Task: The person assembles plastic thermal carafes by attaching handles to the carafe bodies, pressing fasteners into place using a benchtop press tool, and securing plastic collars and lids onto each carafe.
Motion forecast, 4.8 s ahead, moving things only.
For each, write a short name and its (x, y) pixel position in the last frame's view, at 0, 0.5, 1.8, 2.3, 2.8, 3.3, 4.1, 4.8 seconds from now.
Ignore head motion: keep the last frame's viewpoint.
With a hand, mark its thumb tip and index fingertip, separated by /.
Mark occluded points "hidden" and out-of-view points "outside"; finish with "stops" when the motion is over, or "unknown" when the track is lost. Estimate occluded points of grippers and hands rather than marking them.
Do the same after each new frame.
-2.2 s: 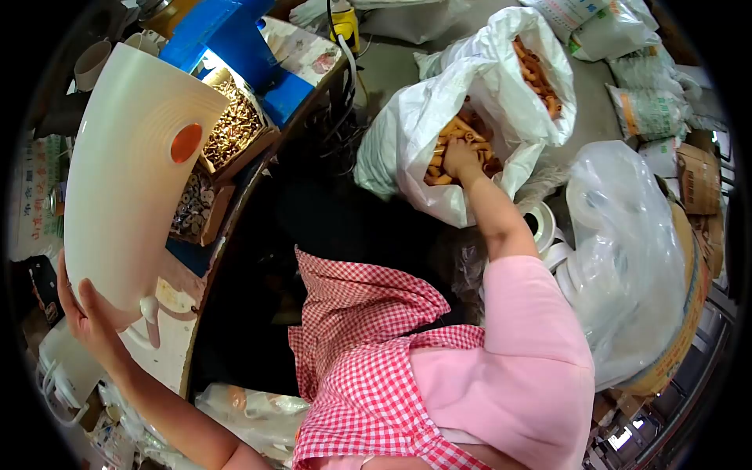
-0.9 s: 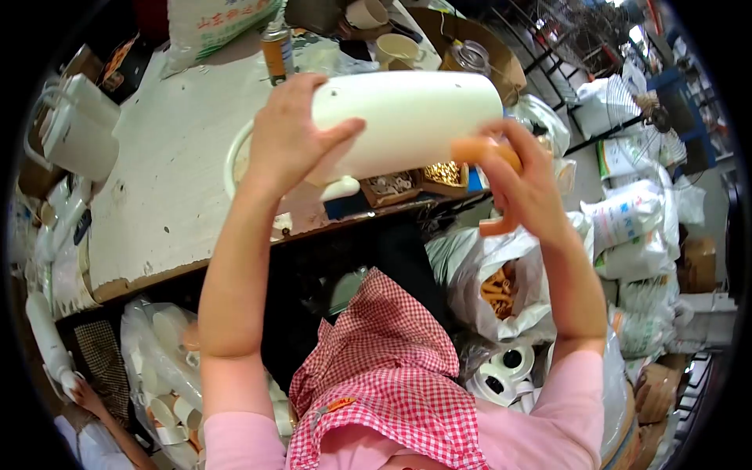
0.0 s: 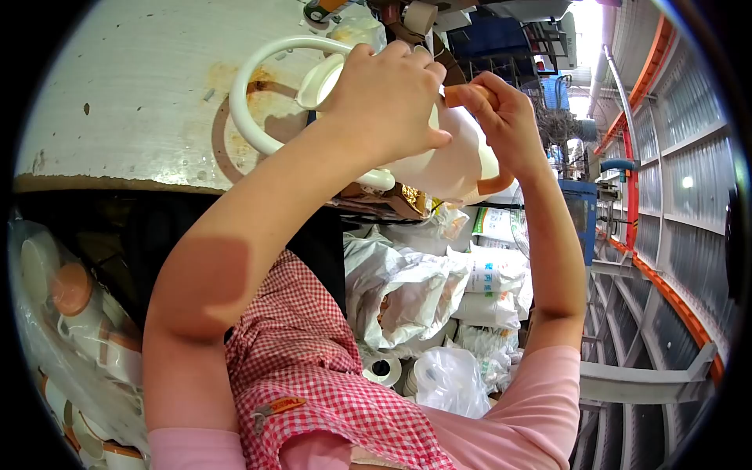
white plastic carafe body: (441, 159) (454, 149) (460, 158) (284, 116) (244, 211) (260, 226) stops
curved orange handle: (491, 135) (483, 113) (508, 110) outside (169, 113) (190, 140) stops
left hand: (431, 131)/(428, 77) (431, 130)/(434, 78) (504, 110)/(487, 86) outside (112, 168)/(103, 152) (143, 195)/(111, 173) (133, 201)/(100, 173) (138, 204)/(105, 176)
right hand: (459, 90)/(461, 98) (450, 94)/(466, 99) (493, 166)/(482, 162) (426, 188)/(421, 187) (430, 184)/(430, 185) (453, 96)/(442, 93) (454, 92)/(445, 90) (450, 97)/(440, 93)

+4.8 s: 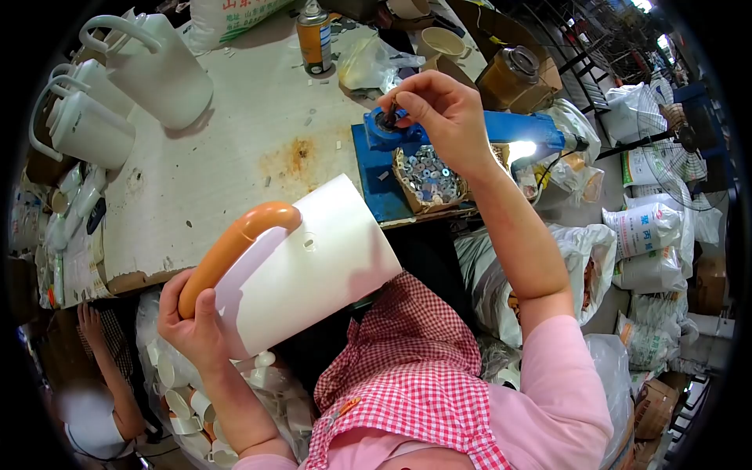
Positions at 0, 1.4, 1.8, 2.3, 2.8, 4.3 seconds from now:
white plastic carafe body: (300, 270) (306, 270) (303, 269) (303, 266) (303, 267) (371, 121)
curved orange handle: (229, 244) (229, 241) (225, 242) (225, 240) (227, 244) (302, 53)
small metal washer: hidden hidden hidden (426, 173) (427, 109) hidden
left hand: (207, 287)/(194, 276) (205, 284)/(190, 271) (202, 286)/(186, 272) (199, 285)/(184, 270) (202, 288)/(189, 274) (272, 83)/(243, 74)
right hand: (399, 94)/(392, 95) (440, 169)/(440, 165) (447, 172)/(446, 167) (435, 177)/(432, 170) (435, 125)/(434, 115) (451, 125)/(424, 108)

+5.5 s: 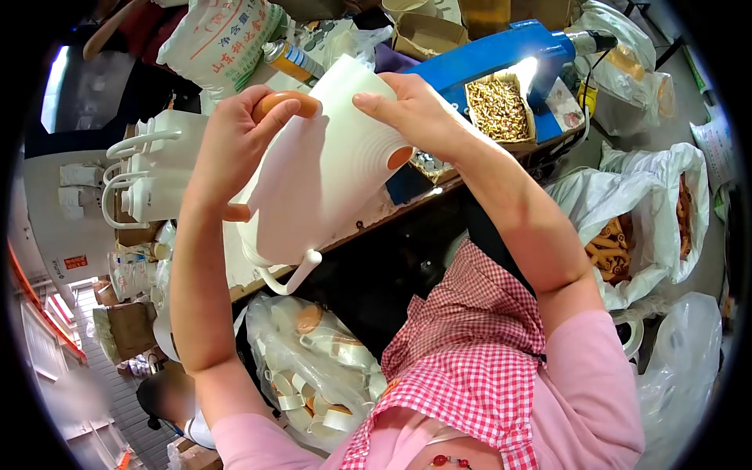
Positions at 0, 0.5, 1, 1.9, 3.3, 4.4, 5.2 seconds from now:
white plastic carafe body: (323, 164) (324, 162) (325, 161) (426, 300) (406, 300) (270, 352) (176, 273)
curved orange handle: (253, 129) (264, 123) (266, 126) (338, 353) (385, 347) (228, 396) (164, 282)
white plastic base collar: hidden hidden hidden hidden (481, 214) (333, 315) (204, 262)
left hand: (296, 101)/(288, 110) (300, 109)/(285, 111) (303, 111)/(286, 113) (336, 340)/(334, 324) (415, 355)/(401, 329) (251, 367)/(238, 356) (139, 174)/(123, 163)
right hand: (356, 99)/(350, 97) (355, 98)/(350, 97) (354, 98)/(352, 96) (627, 330)/(642, 330) (465, 269)/(476, 235) (554, 149)/(518, 163) (156, 389)/(174, 313)

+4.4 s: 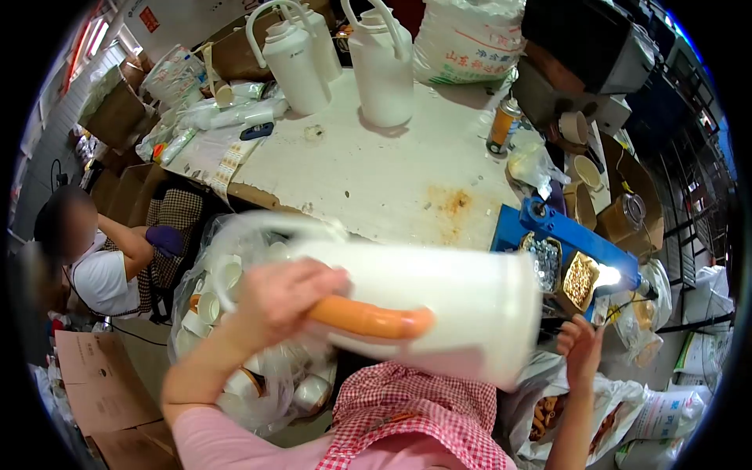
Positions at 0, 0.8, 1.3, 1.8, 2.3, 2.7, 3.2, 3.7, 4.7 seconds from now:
white plastic carafe body: (411, 305) (293, 130) (293, 130) (293, 130) hidden hidden hidden hidden hidden
curved orange handle: (367, 318) (301, 124) (301, 124) (301, 124) hidden hidden hidden hidden hidden
white plastic base collar: (519, 320) (299, 151) (299, 151) hidden hidden hidden hidden hidden hidden
white plastic carafe body: (383, 70) (383, 70) (379, 77) (346, 114) (369, 306) (413, 362) (416, 362) (417, 362) (429, 362)
small brass rivet: hidden hidden hidden hidden hidden hidden hidden (578, 275) (546, 197)
left hand: (333, 296)/(348, 278) (358, 35)/(367, 13) (375, 39)/(379, 25) (320, 59)/(302, 53) (213, 272)/(212, 254) (381, 326)/(375, 308) (391, 309)/(387, 298) (393, 306)/(393, 295) (400, 300)/(397, 287)
right hand: (599, 324)/(572, 317) (642, 292)/(607, 256) outside/(631, 428) unknown

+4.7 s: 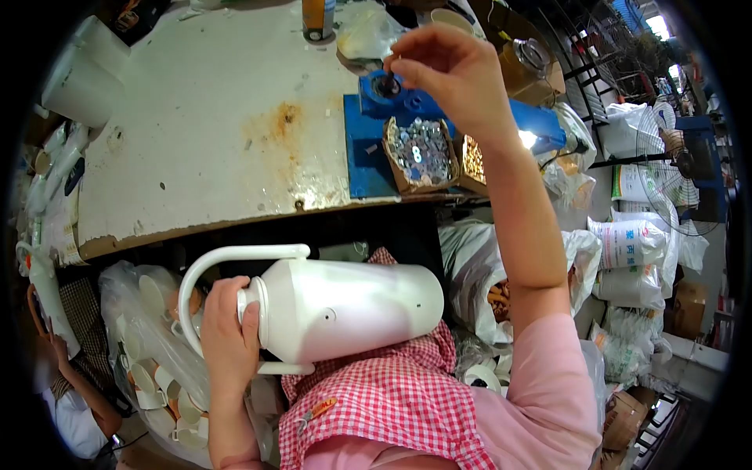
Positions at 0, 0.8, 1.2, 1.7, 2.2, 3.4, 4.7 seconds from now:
white plastic carafe body: (347, 310) (344, 312) (347, 311) (346, 310) (254, 277) (423, 108) (420, 108)
small metal washer: hidden (421, 151) (441, 121) (396, 58) (397, 66) hidden hidden
left hand: (252, 302)/(243, 282) (254, 301)/(248, 280) (254, 300)/(248, 280) (251, 299)/(248, 279) (122, 321)/(132, 303) (297, 59)/(313, 60) (297, 60)/(313, 56)
right hand: (395, 65)/(395, 52) (427, 158)/(427, 152) (446, 128)/(445, 119) (411, 71)/(412, 65) (368, 238)/(360, 213) (550, 112)/(537, 99) (541, 118)/(531, 103)

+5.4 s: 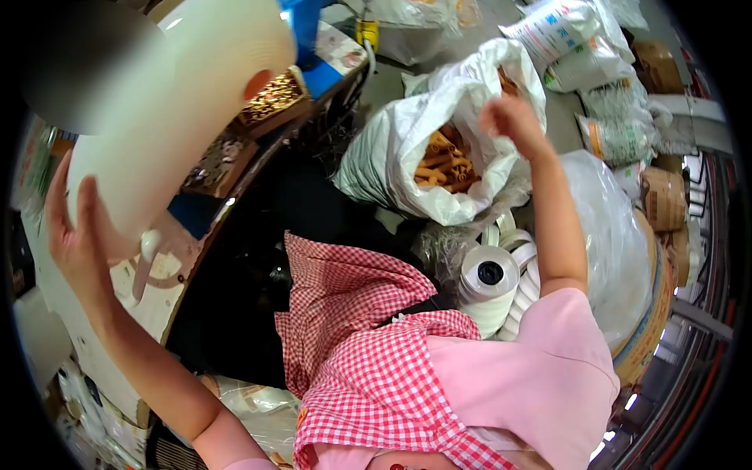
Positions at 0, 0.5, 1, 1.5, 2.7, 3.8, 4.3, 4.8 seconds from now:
white plastic carafe body: (176, 112) (154, 127) (161, 104) (114, 188) (104, 199) (180, 96) (117, 281) (166, 339)
curved orange handle: hidden hidden (441, 135) (54, 152) (51, 180) (80, 83) (41, 301) (121, 374)
left hand: (83, 177)/(70, 157) (69, 192)/(60, 170) (87, 186)/(67, 167) (86, 191)/(59, 188) (92, 189)/(57, 186) (84, 123)/(75, 113) (43, 350)/(51, 345) (128, 420)/(132, 409)
right hand: (487, 103)/(476, 114) (430, 165)/(431, 153) (430, 138)/(424, 125) (39, 206)/(58, 171) (56, 218)/(60, 164) outside (292, 70)/(291, 67) (254, 86)/(254, 85)

